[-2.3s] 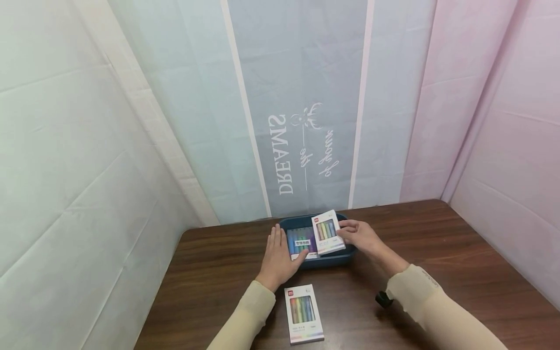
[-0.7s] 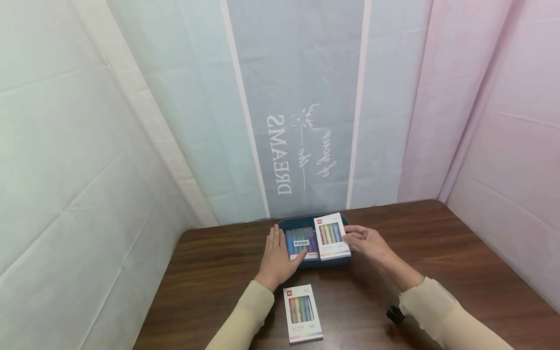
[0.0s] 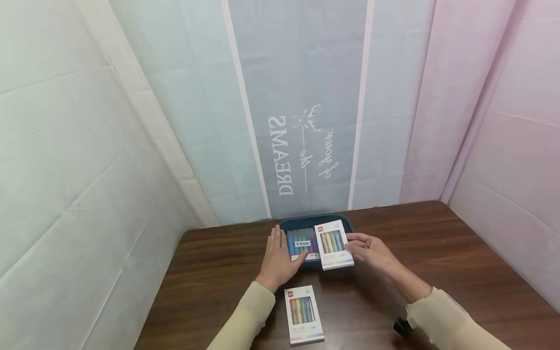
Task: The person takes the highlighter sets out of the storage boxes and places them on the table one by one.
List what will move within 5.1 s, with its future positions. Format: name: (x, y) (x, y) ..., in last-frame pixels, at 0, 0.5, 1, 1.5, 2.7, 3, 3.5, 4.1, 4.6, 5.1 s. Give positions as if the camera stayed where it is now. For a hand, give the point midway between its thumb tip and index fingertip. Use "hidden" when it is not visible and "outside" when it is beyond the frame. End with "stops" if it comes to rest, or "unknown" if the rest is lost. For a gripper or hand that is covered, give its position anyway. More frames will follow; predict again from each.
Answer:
white box of highlighters: (333, 244) (336, 250) (336, 258) (338, 264) (340, 281) (339, 287) (341, 295) (341, 301) (339, 304) (339, 307)
right hand: (350, 242) (352, 248) (353, 255) (355, 261) (357, 280) (357, 286) (358, 294) (357, 302) (356, 304) (355, 307)

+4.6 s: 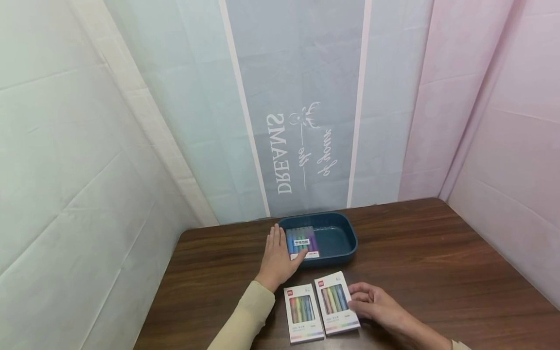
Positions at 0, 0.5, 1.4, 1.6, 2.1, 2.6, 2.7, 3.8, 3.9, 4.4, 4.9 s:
right hand: (353, 303) (352, 306) (351, 309) (352, 308) (352, 310) (351, 310) (351, 310) (351, 309) (351, 308) (350, 301) (348, 291)

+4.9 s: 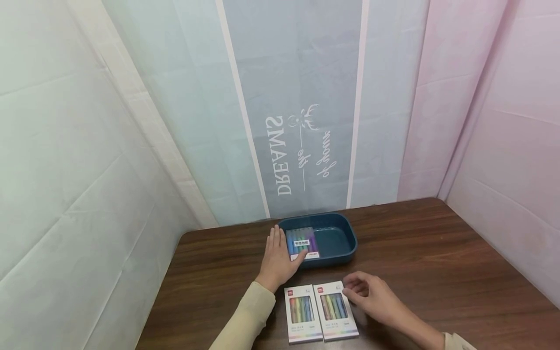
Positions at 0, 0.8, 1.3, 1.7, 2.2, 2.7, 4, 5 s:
right hand: (348, 292) (342, 262) (336, 247) (332, 241) (328, 238) (326, 238) (321, 246) (319, 250)

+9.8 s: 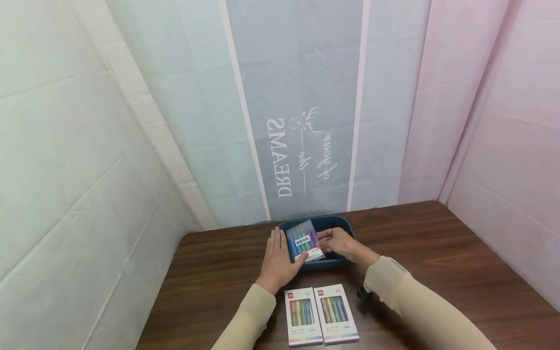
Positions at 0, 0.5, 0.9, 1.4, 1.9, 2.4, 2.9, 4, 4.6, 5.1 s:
clear plastic pack of highlighters: (304, 240) (304, 238) (304, 236) (305, 231) (312, 226) (318, 225) (324, 227) (340, 233) (347, 242) (352, 249)
right hand: (322, 243) (322, 241) (322, 239) (323, 233) (330, 229) (337, 228) (344, 229) (362, 237) (370, 246) (375, 253)

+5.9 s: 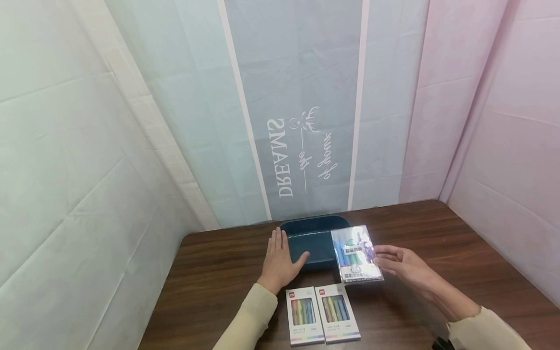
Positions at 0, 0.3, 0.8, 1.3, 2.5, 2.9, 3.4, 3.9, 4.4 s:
clear plastic pack of highlighters: (356, 254) (360, 257) (365, 265) (368, 270) (377, 283) (380, 290) (380, 296) (379, 299) (379, 302)
right hand: (381, 258) (385, 261) (392, 268) (395, 272) (405, 285) (408, 292) (409, 298) (406, 301) (405, 305)

